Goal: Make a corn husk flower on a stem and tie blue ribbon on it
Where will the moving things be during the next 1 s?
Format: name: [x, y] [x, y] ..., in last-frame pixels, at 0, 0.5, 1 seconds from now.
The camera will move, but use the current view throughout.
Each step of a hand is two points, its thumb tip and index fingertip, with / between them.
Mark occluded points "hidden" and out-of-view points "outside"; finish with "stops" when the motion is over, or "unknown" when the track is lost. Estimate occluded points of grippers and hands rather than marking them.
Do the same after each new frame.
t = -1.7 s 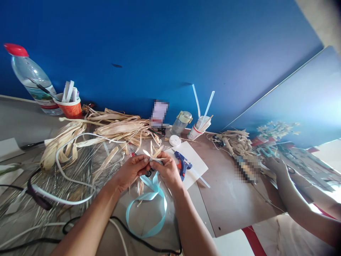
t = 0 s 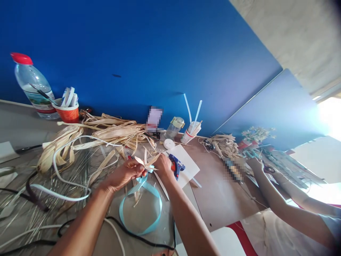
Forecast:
left hand: [144, 167]/[140, 175] [144, 163]/[140, 172] [146, 164]/[145, 169]
right hand: [156, 160]/[155, 160] [154, 160]/[150, 164] [152, 159]/[153, 171]

